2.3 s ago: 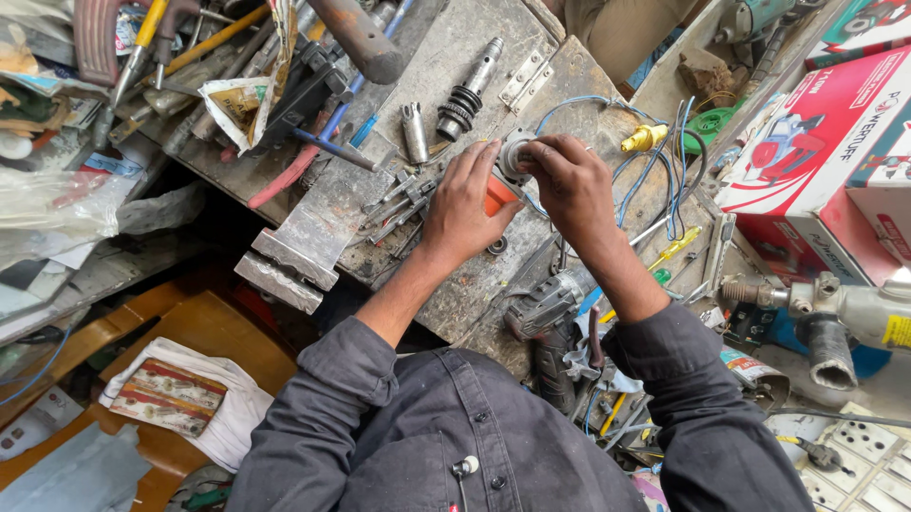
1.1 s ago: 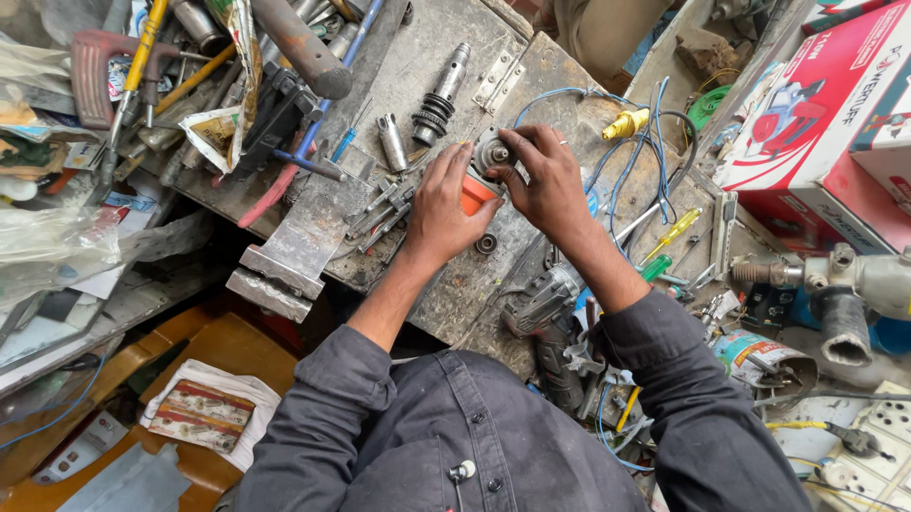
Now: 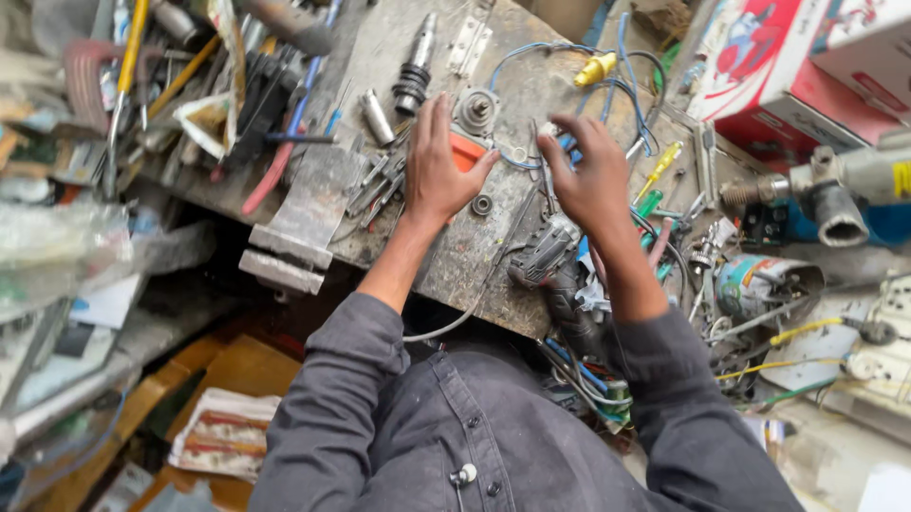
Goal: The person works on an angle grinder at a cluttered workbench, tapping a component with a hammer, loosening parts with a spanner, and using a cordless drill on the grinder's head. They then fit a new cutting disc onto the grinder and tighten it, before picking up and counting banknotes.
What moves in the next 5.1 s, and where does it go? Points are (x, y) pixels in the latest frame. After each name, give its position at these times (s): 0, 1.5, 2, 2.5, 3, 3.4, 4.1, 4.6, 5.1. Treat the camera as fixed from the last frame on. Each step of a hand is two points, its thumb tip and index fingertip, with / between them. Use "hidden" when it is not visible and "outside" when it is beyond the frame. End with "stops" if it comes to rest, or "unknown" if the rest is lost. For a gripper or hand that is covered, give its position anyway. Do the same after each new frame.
orange and black angle grinder: (461, 159) (444, 180) (444, 180) (444, 180) (444, 180) (444, 180) (444, 180) (444, 180) (458, 158)
grey cloth rag: hidden (660, 278) (613, 288) (699, 266) (718, 350) (596, 249) (485, 196) (241, 10) (220, 53)
left hand: (492, 149)/(447, 93) (616, 301)/(626, 249) (594, 283)/(601, 277) (697, 282)/(684, 280) (668, 389)/(719, 335) (611, 225)/(616, 221) (488, 157)/(497, 164) (281, 21)/outside (498, 136)/(451, 82)
right hand: (546, 143)/(556, 125) (753, 275)/(714, 261) (610, 284)/(638, 266) (652, 325)/(672, 304) (748, 300)/(743, 250) (592, 294)/(593, 261) (538, 234)/(527, 236) (479, 184)/(478, 173) (514, 116)/(513, 117)

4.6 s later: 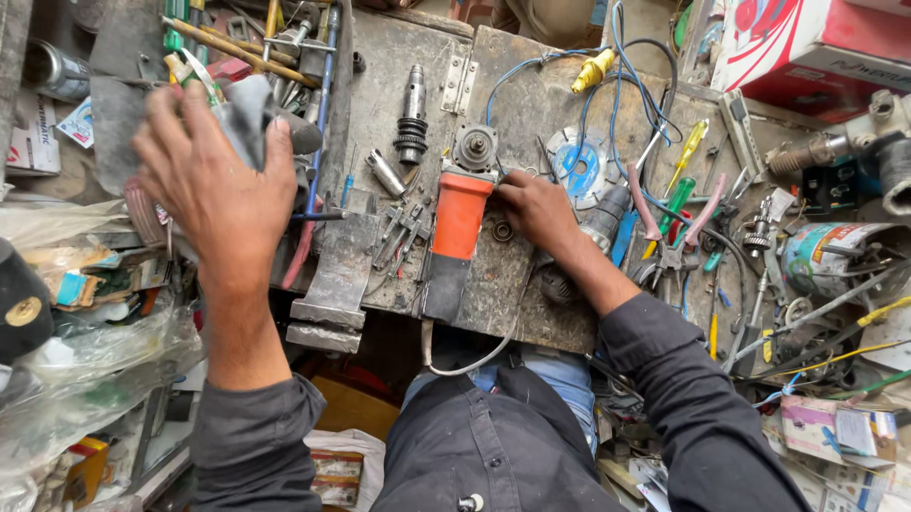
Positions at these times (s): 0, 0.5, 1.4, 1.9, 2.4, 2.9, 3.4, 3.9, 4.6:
orange and black angle grinder: (458, 223) (472, 192) (475, 197) (472, 208) (478, 204) (482, 199) (473, 201) (464, 205) (476, 199)
grey cloth rag: (248, 121) (238, 162) stops
left hand: (281, 123)/(190, 79) (506, 163)/(449, 125) (508, 168)/(453, 134) (501, 210)/(444, 154) (500, 204)/(450, 148) (502, 202)/(454, 149) (496, 206)/(452, 153) (491, 207)/(445, 151) (497, 201)/(450, 145)
right hand: (501, 207)/(498, 196) (521, 137)/(521, 137) (504, 139)/(507, 136) (508, 213)/(506, 200) (521, 183)/(524, 176) (511, 175)/(495, 163) (497, 170)/(503, 165) (507, 167)/(507, 164) (525, 183)/(523, 174)

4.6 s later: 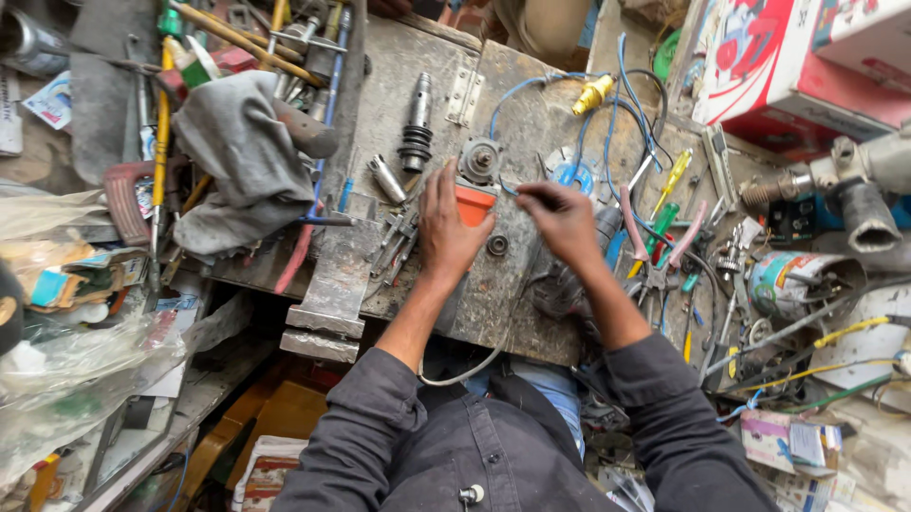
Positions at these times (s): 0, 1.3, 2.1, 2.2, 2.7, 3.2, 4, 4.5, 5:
right hand: (520, 198)/(518, 189) (475, 143)/(478, 128) (490, 117)/(494, 111) (513, 129)/(515, 123) (500, 177)/(504, 172) (493, 179)/(502, 180) (506, 147)/(510, 146) (505, 180)/(506, 173) (500, 183)/(503, 176)

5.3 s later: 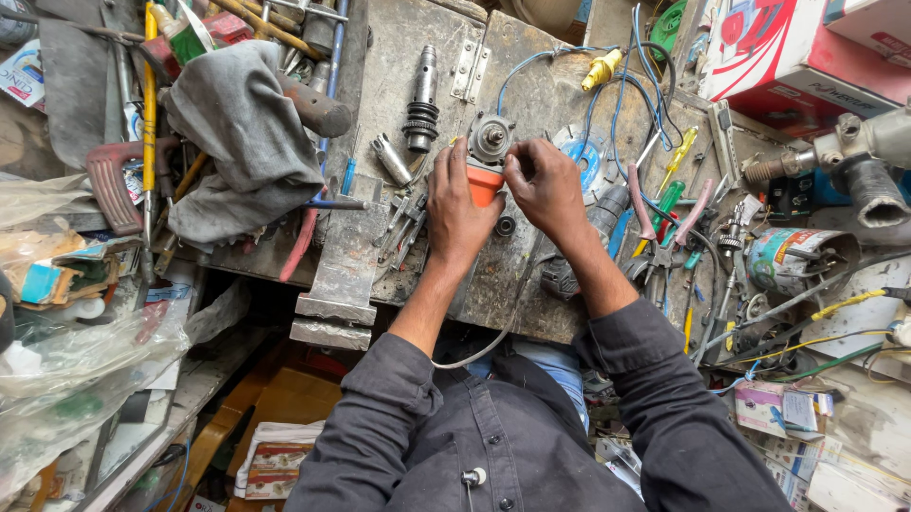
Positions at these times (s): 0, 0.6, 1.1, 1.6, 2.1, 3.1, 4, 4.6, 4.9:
orange and black angle grinder: (481, 189) (481, 189) (478, 189) (465, 196) (430, 220) (483, 211) stops
left hand: (498, 196)/(459, 136) (503, 190)/(460, 135) (506, 196)/(448, 133) (483, 197)/(431, 140) (458, 217)/(389, 152) (498, 213)/(445, 154) (504, 215)/(447, 154) (502, 210)/(445, 153) (509, 203)/(444, 146)
right hand: (509, 159)/(514, 156) (506, 155)/(513, 158) (529, 161)/(520, 159) (538, 174)/(534, 169) (475, 198)/(473, 187) (483, 166)/(478, 165) (485, 166)/(481, 168) (517, 173)/(508, 149) (584, 301)/(615, 246)

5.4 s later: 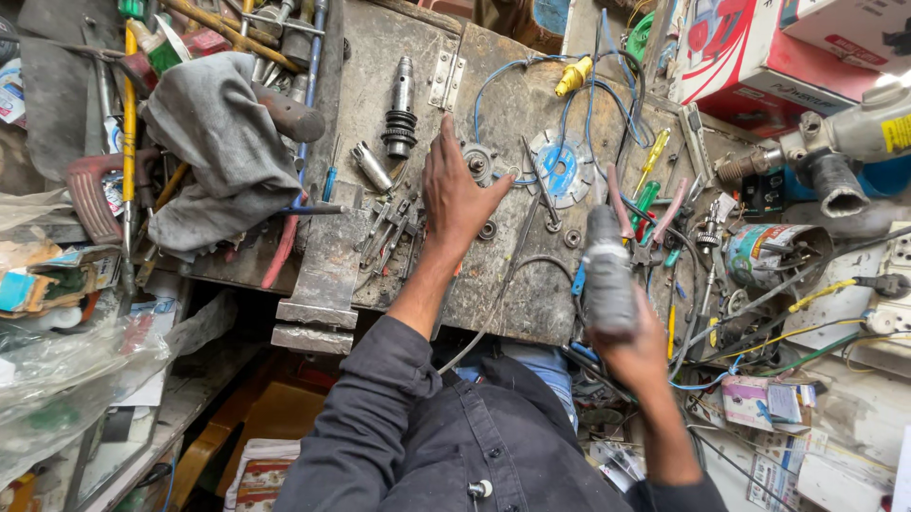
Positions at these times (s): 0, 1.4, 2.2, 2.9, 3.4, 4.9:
orange and black angle grinder: (455, 220) (442, 238) (442, 237) (461, 236) stops
grey and black cordless drill: (608, 277) (715, 189) (689, 113) (683, 94) (671, 95) (670, 107)
left hand: (509, 176)/(442, 113) (508, 164)/(440, 109) (509, 165)/(457, 126) (503, 171)/(465, 135) (504, 170)/(468, 137) (502, 188)/(447, 138)
right hand: (589, 329)/(616, 286) (697, 254)/(679, 217) (691, 189)/(659, 141) (684, 183)/(662, 158) (682, 180)/(655, 140) (670, 186)/(630, 137)

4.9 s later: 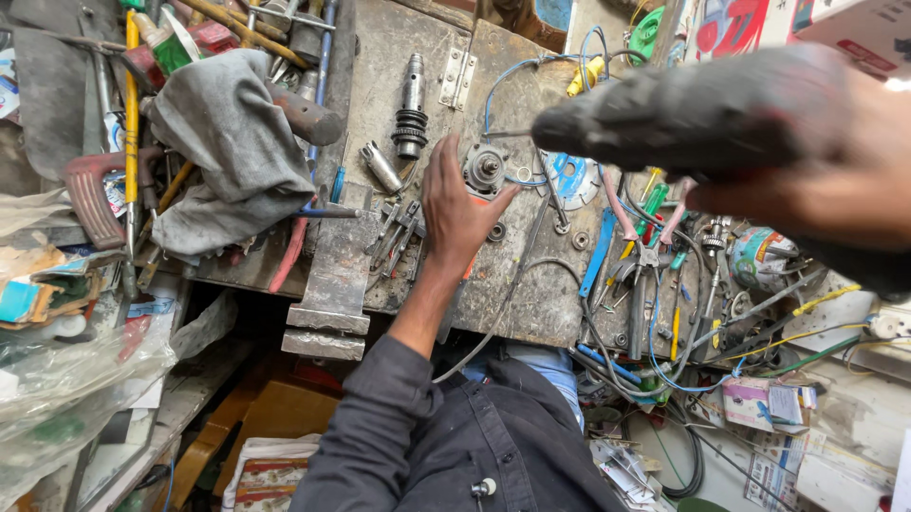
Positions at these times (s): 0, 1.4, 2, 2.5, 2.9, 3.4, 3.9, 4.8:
grey and black cordless drill: (697, 114) (715, 233) (708, 207) (695, 229) (708, 166) (693, 176) (683, 186) (686, 189)
left hand: (511, 189)/(456, 138) (499, 193)/(489, 191) (508, 195)/(494, 193) (508, 196)/(495, 194) (507, 194)/(495, 194) (506, 193)/(493, 191) (508, 192)/(487, 186) (481, 186)/(466, 172)
right hand: (693, 193)/(653, 143) (708, 295)/(686, 240) (699, 288)/(661, 196) (711, 286)/(668, 189) (694, 235)/(642, 179) (691, 242)/(653, 180) (690, 258)/(631, 196) (695, 257)/(656, 201)

